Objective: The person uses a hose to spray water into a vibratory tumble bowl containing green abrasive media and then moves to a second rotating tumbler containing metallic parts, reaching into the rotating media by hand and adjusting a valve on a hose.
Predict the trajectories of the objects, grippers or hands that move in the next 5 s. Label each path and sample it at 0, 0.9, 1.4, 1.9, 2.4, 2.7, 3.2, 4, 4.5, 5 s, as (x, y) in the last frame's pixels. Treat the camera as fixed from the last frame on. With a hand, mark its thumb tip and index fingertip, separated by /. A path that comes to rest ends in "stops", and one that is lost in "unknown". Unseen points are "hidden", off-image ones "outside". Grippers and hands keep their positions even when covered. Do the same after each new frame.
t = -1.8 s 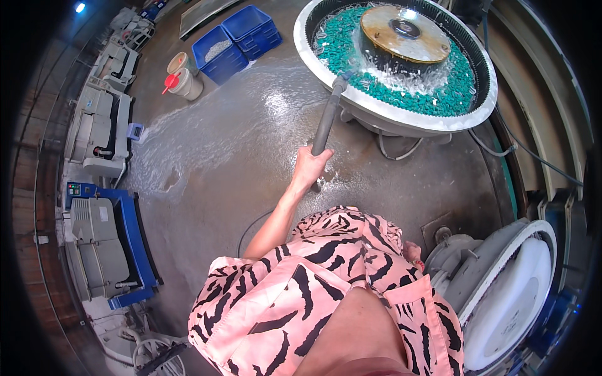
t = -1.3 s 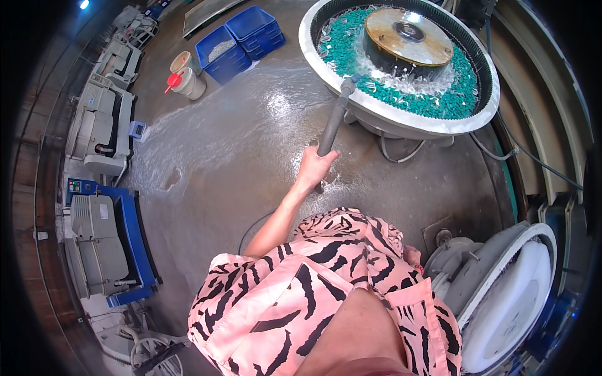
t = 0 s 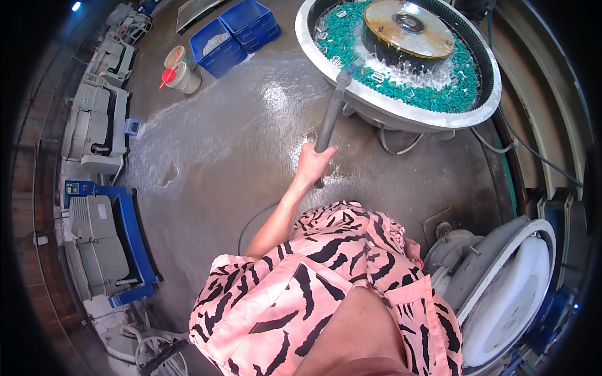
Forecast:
grey water hose with blue valve: (327, 127) (334, 131) (337, 129) (331, 131) (329, 132) (328, 133) (332, 134) (331, 134) (333, 148) (329, 159)
left hand: (334, 148)/(326, 159) (341, 152)/(332, 165) (343, 151)/(336, 163) (338, 152)/(330, 165) (335, 154)/(328, 166) (334, 155)/(327, 167) (338, 155)/(331, 168) (337, 157)/(331, 168) (335, 176)/(328, 188) (331, 193)/(326, 200)
right hand: (406, 238)/(403, 236) (404, 233)/(401, 231) (409, 215)/(405, 215) (412, 230)/(409, 228) (410, 226)/(408, 225) (410, 227)/(407, 225) (409, 231)/(406, 228) (401, 125)/(404, 111) (353, 91)/(346, 81) (353, 92)/(347, 81)

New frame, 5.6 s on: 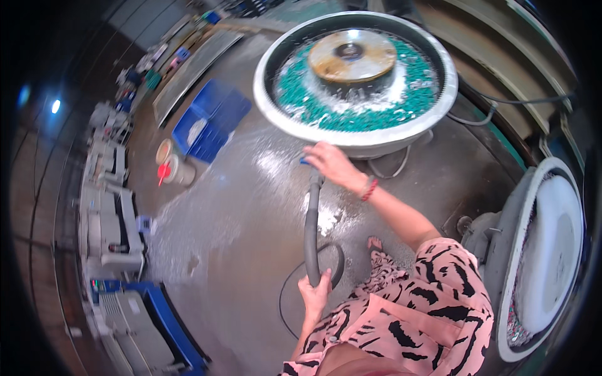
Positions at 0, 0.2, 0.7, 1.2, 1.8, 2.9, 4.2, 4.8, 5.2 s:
grey water hose with blue valve: (311, 244) (262, 290) (226, 366) (192, 362) (179, 352) (139, 332) (131, 334) (139, 341) (145, 346)
left hand: (327, 270)/(325, 281) (286, 311)/(287, 318) outside (186, 367)/(188, 365) (173, 353)/(176, 351) (161, 373)/(163, 372) (193, 366)/(196, 367) (197, 358)/(199, 359) (181, 356)/(184, 354)
right hand: (309, 160)/(308, 152) (310, 208)/(304, 196) (272, 360)/(262, 360) (214, 350)/(212, 349) (182, 346)/(183, 345) (143, 335)/(143, 334) (135, 337)/(135, 336) (137, 330)/(138, 328) (144, 344)/(145, 345)

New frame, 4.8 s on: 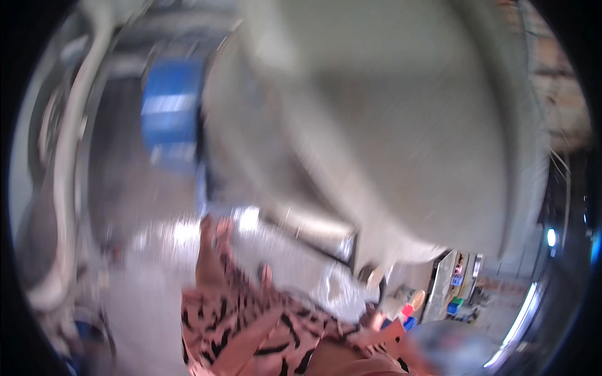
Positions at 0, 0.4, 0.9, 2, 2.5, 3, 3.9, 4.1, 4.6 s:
grey water hose with blue valve: (360, 293) (340, 286) (268, 293) (253, 276) (257, 279) outside (481, 234) (459, 192) (463, 156)
left hand: (219, 235)/(216, 236) (252, 293)/(252, 291) (284, 300)/(278, 294) (270, 275)/(269, 279) (275, 278)/(269, 284) outside (439, 308)/(432, 308) (445, 269)/(449, 245) unknown
right hand: (374, 308)/(373, 304) (343, 306)/(341, 304) (300, 316)/(291, 305) (512, 154)/(519, 131) (500, 158)/(511, 133) (509, 151)/(520, 133) (515, 142)/(510, 123) (511, 130)/(506, 110) (510, 130)/(499, 113)

